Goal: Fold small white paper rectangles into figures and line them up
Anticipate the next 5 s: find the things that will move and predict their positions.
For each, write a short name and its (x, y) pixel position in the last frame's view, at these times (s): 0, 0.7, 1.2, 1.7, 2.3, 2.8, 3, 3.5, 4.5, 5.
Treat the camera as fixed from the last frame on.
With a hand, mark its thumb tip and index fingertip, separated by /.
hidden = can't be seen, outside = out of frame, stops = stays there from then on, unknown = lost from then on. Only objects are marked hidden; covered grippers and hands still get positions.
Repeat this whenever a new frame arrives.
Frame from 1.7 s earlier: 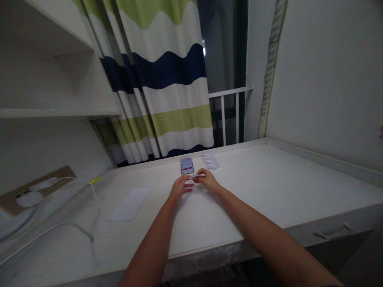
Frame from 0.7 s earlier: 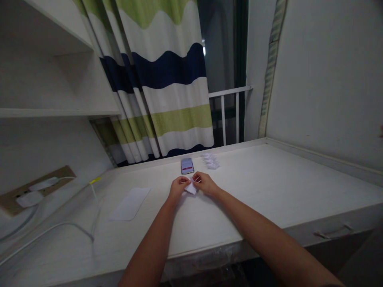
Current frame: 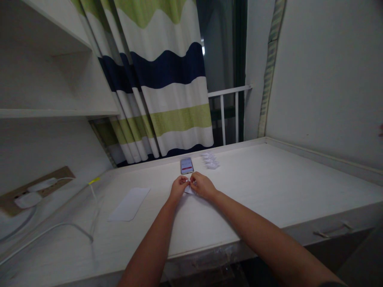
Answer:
folded white paper: (189, 189) (192, 188) (195, 186) (193, 181) (191, 177) stops
left hand: (190, 183)/(188, 180) (193, 181)/(190, 177) (195, 182)/(192, 181) (192, 180)/(191, 178) (188, 177)/(187, 173) (188, 176)/(187, 171) (189, 178)/(188, 173) (189, 179)/(188, 177) stops
right hand: (191, 184)/(191, 183) (191, 181)/(192, 181) (192, 177)/(193, 179) (193, 178)/(194, 179) (195, 176)/(194, 174) (195, 176)/(195, 172) (196, 176)/(196, 173) (195, 177)/(194, 174) (197, 177)/(192, 177) (193, 176)/(194, 174)

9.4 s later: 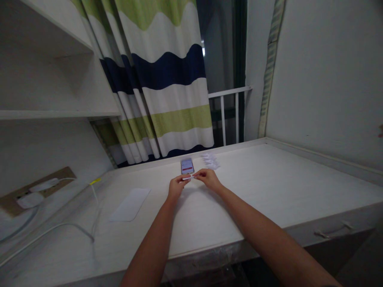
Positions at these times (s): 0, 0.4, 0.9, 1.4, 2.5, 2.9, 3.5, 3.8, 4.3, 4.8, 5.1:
folded white paper: (190, 177) (191, 178) (191, 178) (190, 180) (191, 181) (191, 180) (188, 179) (189, 180) (193, 184) stops
left hand: (191, 180)/(190, 177) (190, 179)/(189, 177) (189, 177)/(189, 177) (191, 179)/(192, 179) (191, 180)/(190, 177) (191, 180)/(190, 176) (192, 181)/(185, 176) (194, 183)/(188, 177) (197, 186)/(194, 184) (197, 186)/(195, 187) (198, 188)/(196, 189)

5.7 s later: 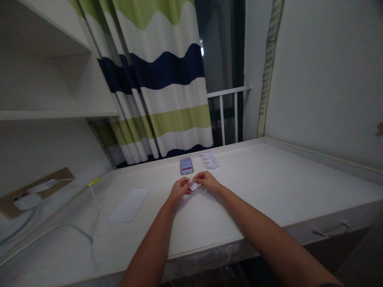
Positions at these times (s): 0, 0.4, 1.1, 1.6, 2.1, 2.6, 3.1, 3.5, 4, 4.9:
folded white paper: (193, 186) (193, 187) (191, 188) (189, 184) (188, 179) stops
left hand: (195, 183)/(193, 183) (194, 183)/(191, 182) (193, 182)/(192, 183) (191, 179)/(189, 180) (183, 175)/(183, 174) (185, 175)/(185, 174) (189, 178)/(188, 176) (190, 177)/(189, 177) (189, 176)/(188, 176) (187, 174)/(186, 174)

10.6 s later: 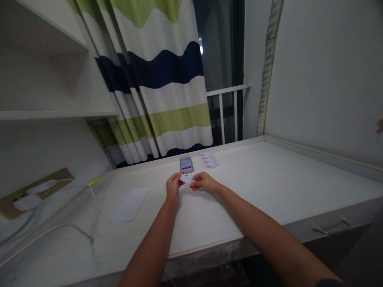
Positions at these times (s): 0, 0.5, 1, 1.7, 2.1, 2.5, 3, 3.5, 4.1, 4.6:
left hand: (181, 172)/(184, 173) (183, 172)/(183, 173) (184, 173)/(184, 173) (185, 174)/(186, 171) (190, 176)/(191, 174) (192, 177)/(192, 176) (190, 176)/(191, 174) (191, 177)/(191, 173) (191, 178)/(190, 173) (193, 185)/(193, 173)
right hand: (189, 186)/(190, 185) (190, 182)/(190, 182) (191, 180)/(190, 180) (191, 178)/(187, 176) (190, 180)/(191, 179) (190, 181)/(193, 178) (191, 179)/(192, 177) stops

